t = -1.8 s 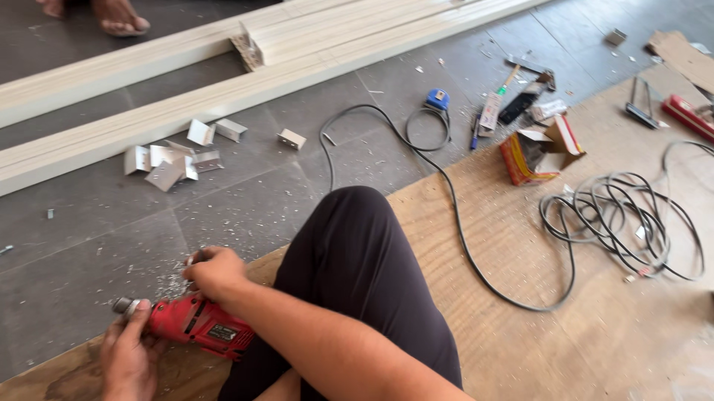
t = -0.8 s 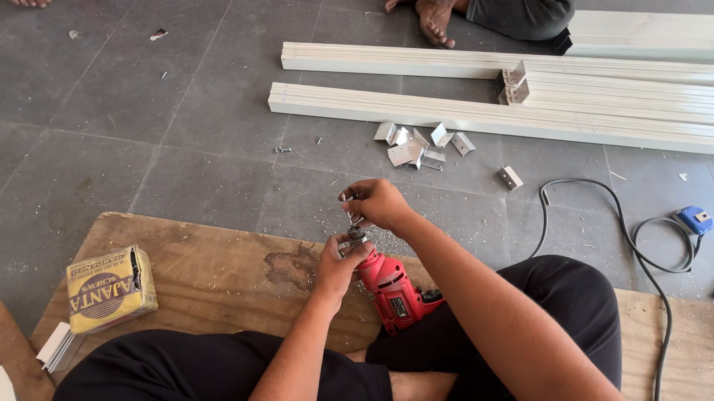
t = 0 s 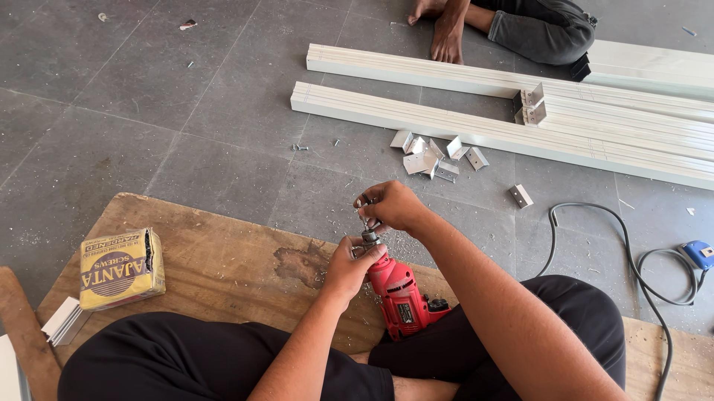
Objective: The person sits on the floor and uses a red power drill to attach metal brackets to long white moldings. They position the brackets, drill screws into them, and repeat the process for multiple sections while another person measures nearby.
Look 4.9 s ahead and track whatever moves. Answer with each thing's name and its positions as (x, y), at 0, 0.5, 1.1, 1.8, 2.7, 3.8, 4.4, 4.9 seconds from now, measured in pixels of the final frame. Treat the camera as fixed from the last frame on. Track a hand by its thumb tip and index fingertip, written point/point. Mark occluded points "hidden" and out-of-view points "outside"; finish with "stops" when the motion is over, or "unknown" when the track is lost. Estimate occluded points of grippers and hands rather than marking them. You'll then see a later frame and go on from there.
red power drill: (397, 294) (403, 291) (403, 291) (405, 292) (409, 292) (419, 291) stops
steel drill bit: (365, 222) (368, 219) (368, 220) (369, 218) (371, 218) (380, 217) stops
metal chuck key: (360, 203) (363, 200) (363, 201) (364, 202) hidden hidden (404, 228) (407, 227)
left hand: (383, 246)/(370, 243) (387, 242)/(372, 240) (391, 242)/(372, 241) (383, 239)/(378, 240) (388, 238)/(380, 239) (392, 239)/(390, 234) stops
right hand: (363, 214)/(358, 207) (365, 211)/(362, 204) (364, 210)/(362, 206) (367, 211)/(366, 207) (373, 214)/(372, 210) (393, 203)/(388, 198) (410, 229)/(405, 220) (417, 229)/(408, 223)

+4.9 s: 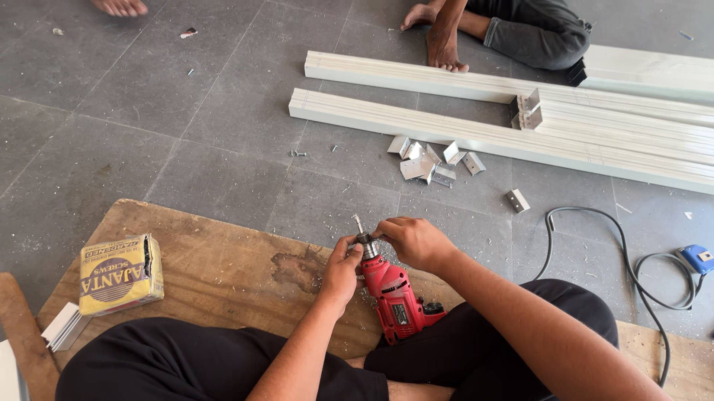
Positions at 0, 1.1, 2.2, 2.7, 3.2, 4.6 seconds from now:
red power drill: (393, 296) (403, 314) (413, 316) (402, 318) (401, 305) (403, 290)
steel drill bit: (358, 224) (362, 244) (356, 245) (358, 248) (358, 232) (360, 227)
metal chuck key: (376, 236) (379, 249) hidden (378, 251) hidden (376, 236)
left hand: (358, 246)/(364, 240) (359, 254)/(373, 252) (354, 254)/(365, 257) (355, 256)/(372, 255) (353, 240)/(370, 238) (358, 237)/(372, 236)
right hand: (385, 239)/(378, 232) (391, 259)/(389, 253) (356, 264)/(353, 256) (390, 265)/(381, 257) (370, 260)/(364, 252) (387, 225)/(385, 226)

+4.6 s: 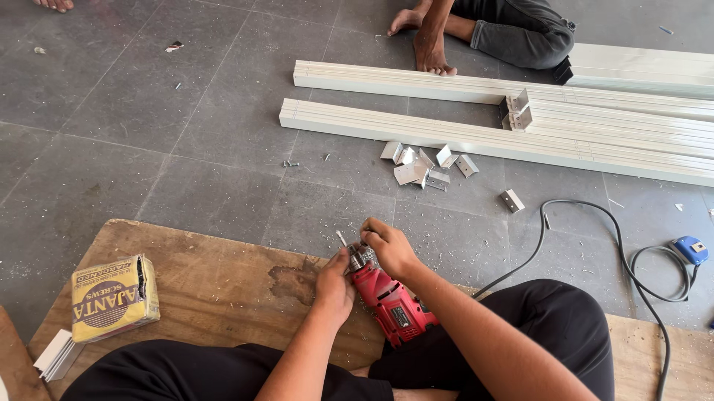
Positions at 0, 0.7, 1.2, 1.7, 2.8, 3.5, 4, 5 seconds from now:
red power drill: (388, 303) (388, 312) (392, 316) (416, 305) (520, 277) outside hidden hidden
steel drill bit: (341, 238) (335, 232) (340, 234) (340, 242) hidden (671, 331) hidden hidden
metal chuck key: (361, 245) hidden hidden hidden (533, 214) stops
left hand: (340, 249)/(354, 247) (306, 242)/(346, 242) (319, 238)/(354, 237) (325, 252)/(368, 250) (519, 208)/(514, 217) (422, 388)/(404, 380) outside (357, 349)/(349, 326)
right hand: (367, 235)/(366, 237) (334, 264)/(335, 254) (341, 254)/(349, 248) (351, 265)/(354, 252) (617, 317)/(603, 274) outside outside/(609, 382) (383, 299)/(364, 264)

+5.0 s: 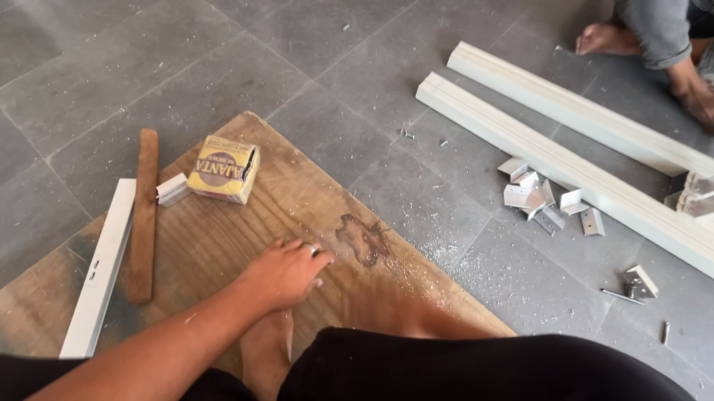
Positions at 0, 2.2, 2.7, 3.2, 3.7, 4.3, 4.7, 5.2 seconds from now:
left hand: (318, 286)/(325, 263) (343, 283)/(359, 272) (380, 260)/(380, 224) (452, 218)/(472, 181) (485, 57)/(479, 42) (429, 116)/(424, 107) (437, 105)/(425, 98) (419, 88)/(408, 85)
right hand: (371, 256)/(371, 210) (591, 380)/(636, 376) outside/(646, 398) (694, 397)/outside (605, 297)/(639, 345) (499, 226)/(532, 228) (410, 210)/(437, 224) (394, 173)/(396, 201)

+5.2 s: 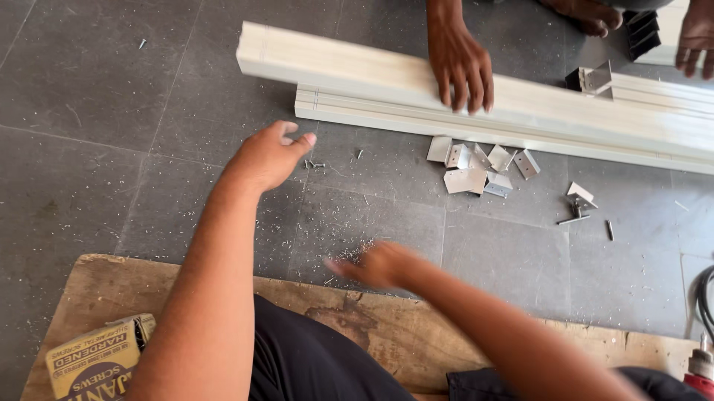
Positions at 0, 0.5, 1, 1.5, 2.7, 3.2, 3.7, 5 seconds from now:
yellow Ajanta screw box: (98, 362) (98, 362) (98, 362) (98, 362) (98, 362) (157, 290) (242, 199) (230, 179)
long white molding: (547, 109) (547, 109) (547, 109) (547, 109) (547, 109) (547, 109) (547, 109) outside
left hand: (309, 137)/(286, 126) (290, 118)/(271, 111) (291, 119)/(272, 115) (264, 104)/(254, 108) (181, 273)/(85, 243) (188, 292)/(156, 266) (269, 187)/(249, 154) (309, 207)/(299, 209)
right hand: (339, 261)/(351, 272) (325, 205)/(321, 207) (256, 247)/(260, 199) (284, 245)/(266, 227) (371, 210)/(368, 204) (449, 240)/(443, 233) (479, 176)/(479, 169) (667, 240)/(627, 238)

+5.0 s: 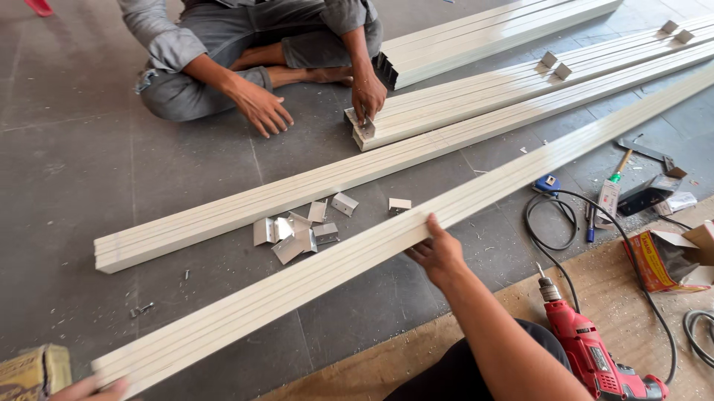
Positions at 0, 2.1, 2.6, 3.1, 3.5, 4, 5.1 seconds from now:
red power drill: (586, 351) (586, 351) (586, 351) (586, 351) hidden hidden (568, 331)
long white molding: (430, 218) hidden hidden hidden (430, 207) (393, 214) (478, 226)
blue tape measure: (547, 184) (547, 184) (547, 184) (564, 178) (276, 147) (166, 136) hidden
right hand: (432, 216)/(421, 225) (628, 311)/(629, 306) (564, 174)/(579, 170) (541, 182)/(569, 170) (274, 162)/(277, 135) (241, 153)/(238, 131) (564, 376)/(585, 317)

